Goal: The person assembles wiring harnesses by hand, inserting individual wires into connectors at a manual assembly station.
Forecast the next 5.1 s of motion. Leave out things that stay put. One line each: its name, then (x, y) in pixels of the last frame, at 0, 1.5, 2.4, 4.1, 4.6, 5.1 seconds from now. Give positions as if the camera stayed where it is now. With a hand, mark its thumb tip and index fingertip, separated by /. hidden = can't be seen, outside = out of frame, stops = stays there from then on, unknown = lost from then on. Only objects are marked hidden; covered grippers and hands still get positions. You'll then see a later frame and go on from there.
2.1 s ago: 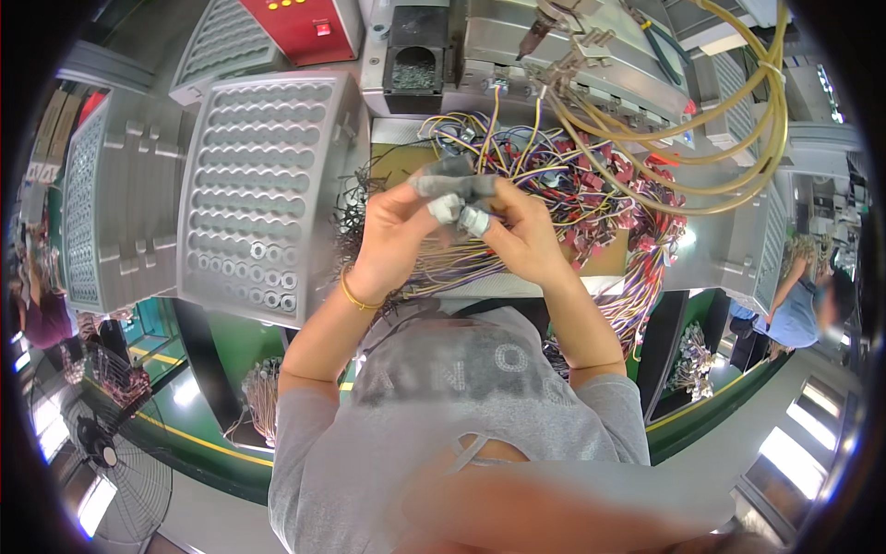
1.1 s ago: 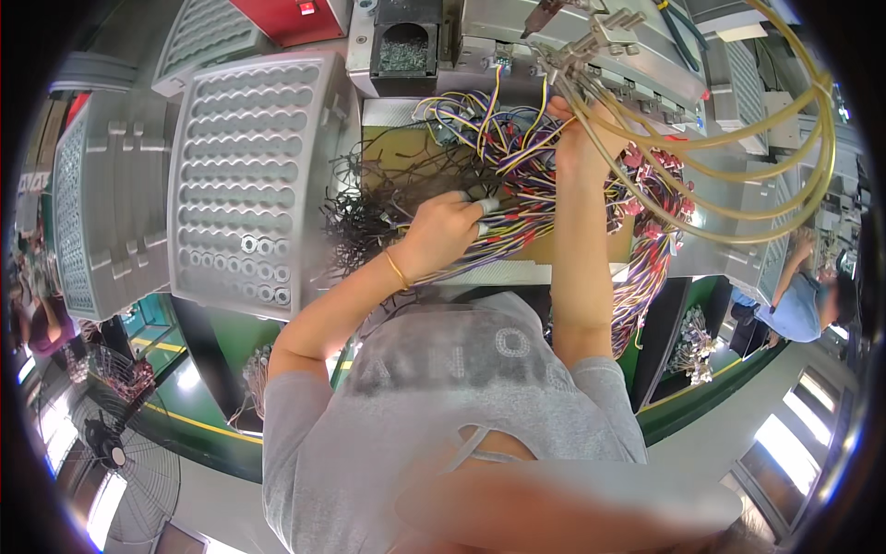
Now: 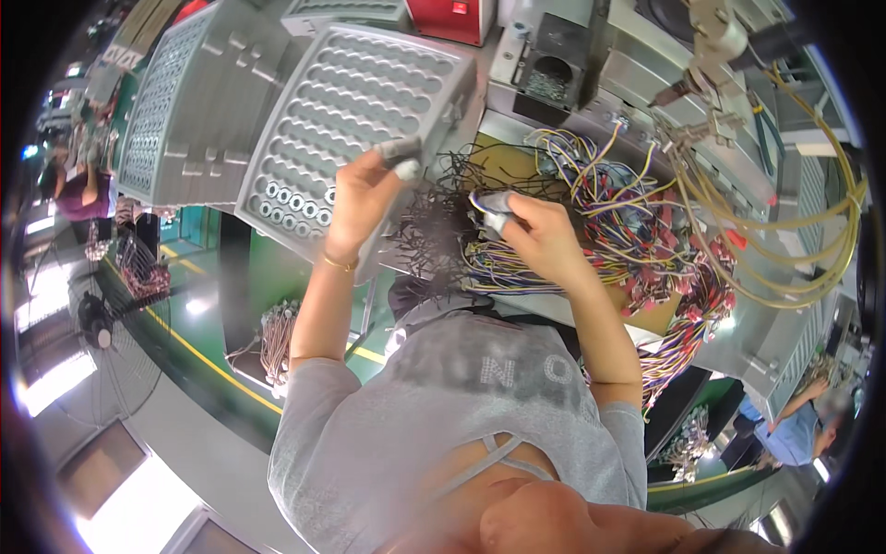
yellow-purple wire harness: (487, 211) (555, 212) (669, 219) hidden (692, 196) (692, 196)
yellow-purple wire harness: hidden hidden hidden hidden (626, 260) (670, 299)
small metal ring housing: hidden (535, 212) (677, 212) hidden (705, 176) (705, 176)
left hand: (410, 169)/(413, 148) (525, 228)/(534, 185) (586, 221)/(599, 191) (518, 232)/(542, 212) (566, 270)/(592, 244) (638, 216)/(641, 207)
right hand: (502, 223)/(492, 209) (550, 218)/(554, 219) (677, 208)/(672, 202) (757, 238)/(766, 231) (631, 271)/(630, 258) (685, 288)/(683, 276)

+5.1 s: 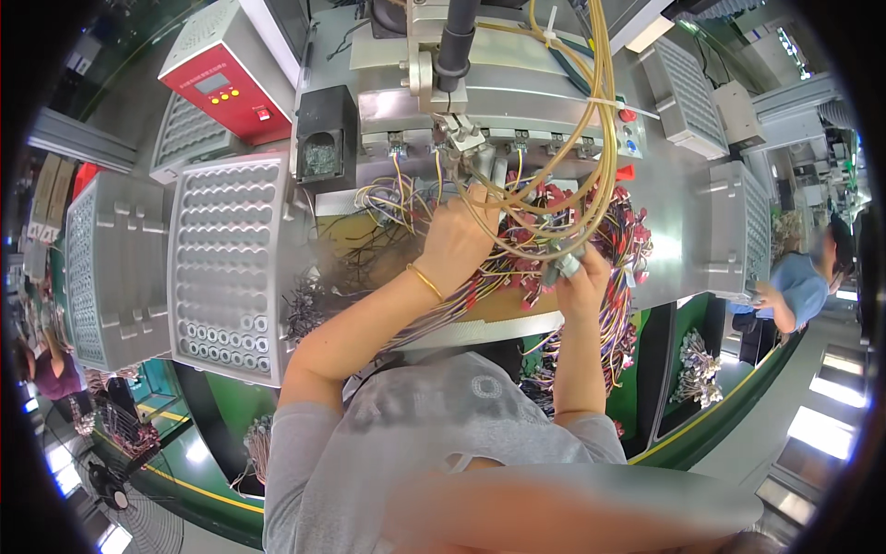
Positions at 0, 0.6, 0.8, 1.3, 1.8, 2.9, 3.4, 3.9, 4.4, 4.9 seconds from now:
yellow-purple wire harness: (548, 274) (469, 305) (449, 323) (391, 297) (396, 276) (464, 270) (554, 189) (552, 190) hidden hidden
yellow-purple wire harness: hidden hidden hidden hidden hidden hidden hidden hidden (391, 268) (410, 281)
small metal ring housing: hidden hidden hidden hidden (369, 280) (450, 262) (563, 168) hidden hidden hidden
left hand: (481, 216)/(480, 206) (482, 246)/(476, 239) (402, 279)/(401, 260) (197, 334)/(185, 332) (369, 292)/(368, 258) (452, 271)/(464, 241) (470, 268)/(478, 234) (400, 284)/(405, 263) (362, 270)/(371, 249) (352, 273)/(357, 254)
right hand: (558, 256)/(551, 246) (488, 306)/(483, 297) (475, 316)/(465, 304) (416, 296)/(411, 286) (410, 275)/(409, 270) (454, 263)/(442, 247) (576, 174)/(572, 189) (580, 155)/(567, 157) (402, 286)/(396, 272) (445, 289)/(434, 250)

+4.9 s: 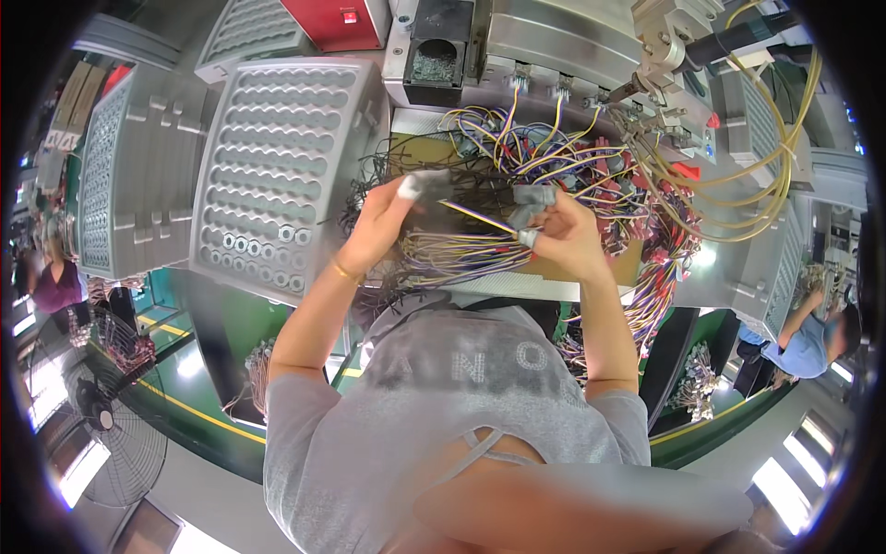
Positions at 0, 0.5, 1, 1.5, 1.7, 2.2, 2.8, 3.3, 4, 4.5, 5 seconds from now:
yellow-purple wire harness: (487, 220) (440, 220) (471, 211) (488, 214) (501, 217) (523, 222) (582, 222) (665, 180) (665, 170) stops
yellow-purple wire harness: hidden hidden hidden hidden hidden hidden hidden hidden hidden (444, 191) (441, 154)
small metal ring housing: hidden hidden hidden (454, 209) (470, 213) (492, 223) (558, 207) (669, 165) hidden hidden hidden
left hand: (427, 198)/(434, 180) (399, 235)/(417, 206) (287, 238)/(271, 231) (450, 230)/(451, 186) (465, 232)/(468, 187) (480, 233)/(488, 197) (533, 230)/(542, 197) (484, 188)/(503, 171) (419, 175)/(446, 158) (402, 184)/(403, 149) (332, 176)/(321, 151)
right hand: (524, 236)/(520, 194) (461, 231)/(455, 218) (485, 219)/(480, 212) (486, 216)/(488, 212) (492, 220)/(497, 216) (514, 232)/(534, 227) (569, 209)/(563, 191) (674, 170)/(671, 185) (646, 206)/(643, 198) (475, 193)/(466, 167) (443, 155)/(443, 151)

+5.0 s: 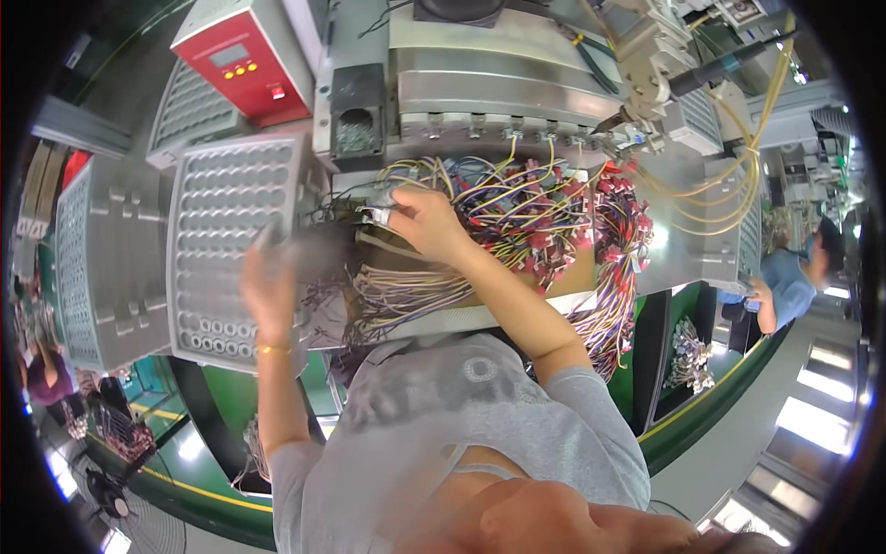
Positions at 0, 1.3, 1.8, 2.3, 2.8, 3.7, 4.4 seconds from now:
yellow-purple wire harness: (379, 212) (388, 247) (390, 252) (399, 262) (403, 255) (437, 165) (437, 165)
small metal ring housing: hidden (358, 257) (369, 258) (381, 268) (393, 249) (433, 127) (433, 127)
left hand: (285, 252)/(271, 230) (369, 271)/(355, 236) (376, 278)/(364, 237) (382, 286)/(375, 247) (395, 266)/(390, 224) (389, 264)/(388, 239) (186, 325)/(178, 328)
right hand: (381, 213)/(381, 209) (394, 249)/(389, 245) (392, 253)/(390, 250) (405, 263)/(410, 261) (401, 244)/(398, 237) (457, 163)/(452, 153) (414, 243)/(424, 237)

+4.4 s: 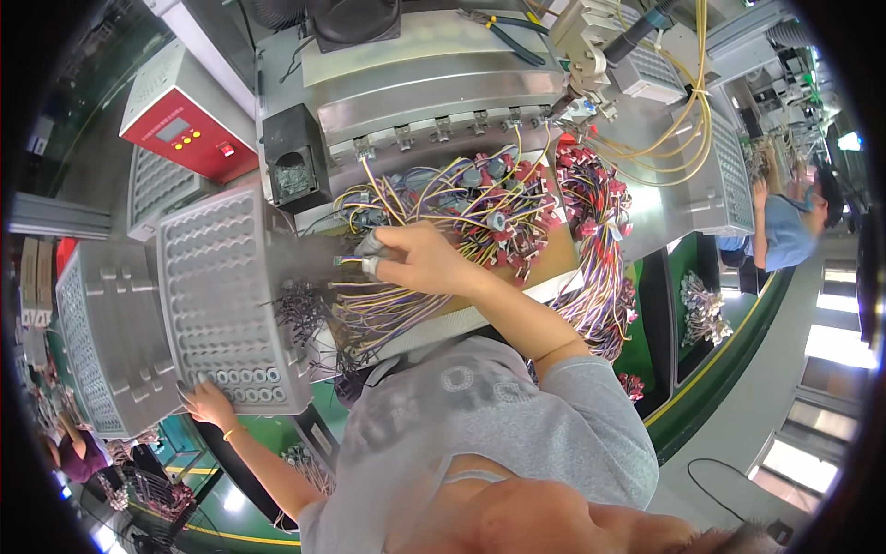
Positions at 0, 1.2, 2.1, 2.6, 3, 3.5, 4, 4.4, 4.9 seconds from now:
yellow-purple wire harness: (357, 260) (349, 278) (351, 270) (417, 183) (405, 185) (392, 188) stops
yellow-purple wire harness: hidden hidden hidden hidden hidden (333, 281) (318, 303) (328, 280) (323, 288)
small metal ring housing: hidden (346, 280) (345, 266) (421, 152) (413, 144) hidden hidden hidden hidden
left hand: (198, 381)/(191, 385) (361, 292)/(344, 256) (344, 266)/(353, 240) (356, 268)/(356, 244) (381, 280)/(391, 264) (320, 273)/(313, 250) (275, 302)/(268, 279) (225, 374)/(213, 377) (340, 297)/(326, 265)
right hand: (374, 265)/(383, 258) (374, 271)/(383, 269) (370, 264)/(370, 263) (436, 151)/(431, 160) (427, 148)/(421, 153) (372, 279)/(355, 270) (371, 287)/(361, 282) (372, 270)/(364, 265) (361, 277)/(360, 273)

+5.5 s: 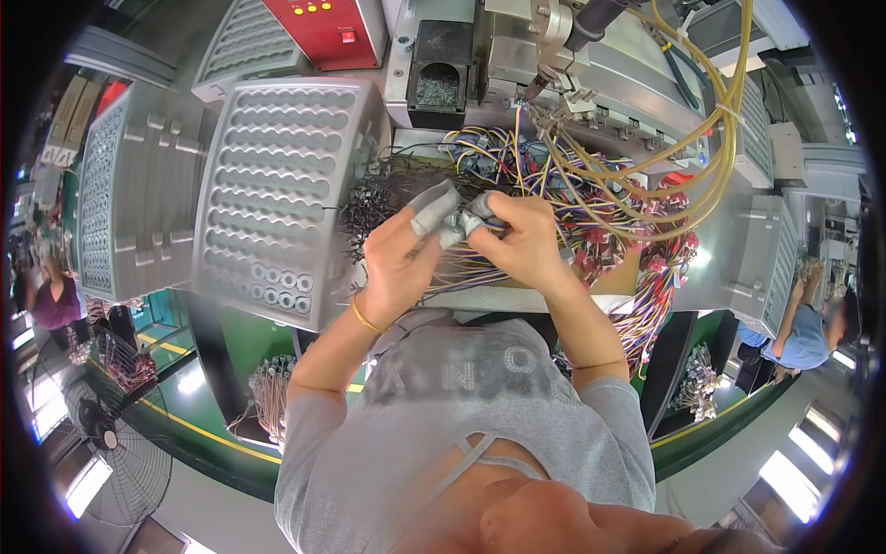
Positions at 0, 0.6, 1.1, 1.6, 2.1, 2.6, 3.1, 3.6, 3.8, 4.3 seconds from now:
yellow-purple wire harness: (473, 219) (543, 191) (586, 181) (581, 172) stops
yellow-purple wire harness: hidden hidden hidden (498, 249) (432, 236) (438, 220) (452, 218) (472, 225) (480, 228) (530, 223)
small metal ring housing: (455, 219) (534, 181) hidden hidden hidden hidden hidden (599, 120) stops
small metal ring housing: hidden hidden hidden hidden hidden hidden (383, 221) (452, 225) (462, 229) (518, 212)
left hand: (442, 229)/(449, 195) (483, 210)/(490, 177) (459, 212)/(464, 186) (482, 253)/(494, 237) (408, 243)/(412, 210) (248, 275)/(237, 269) (379, 235)/(375, 200) (446, 244)/(449, 198) (454, 247)/(460, 204) (511, 217)/(522, 188)
right hand: (480, 222)/(487, 222) (531, 181)/(530, 176) (612, 140)/(604, 142) (581, 198)/(579, 189) (451, 246)/(453, 236) (456, 233)/(447, 218) (466, 226)/(462, 220) (476, 228)/(479, 225) (486, 232)/(493, 231) (527, 212)/(523, 201)

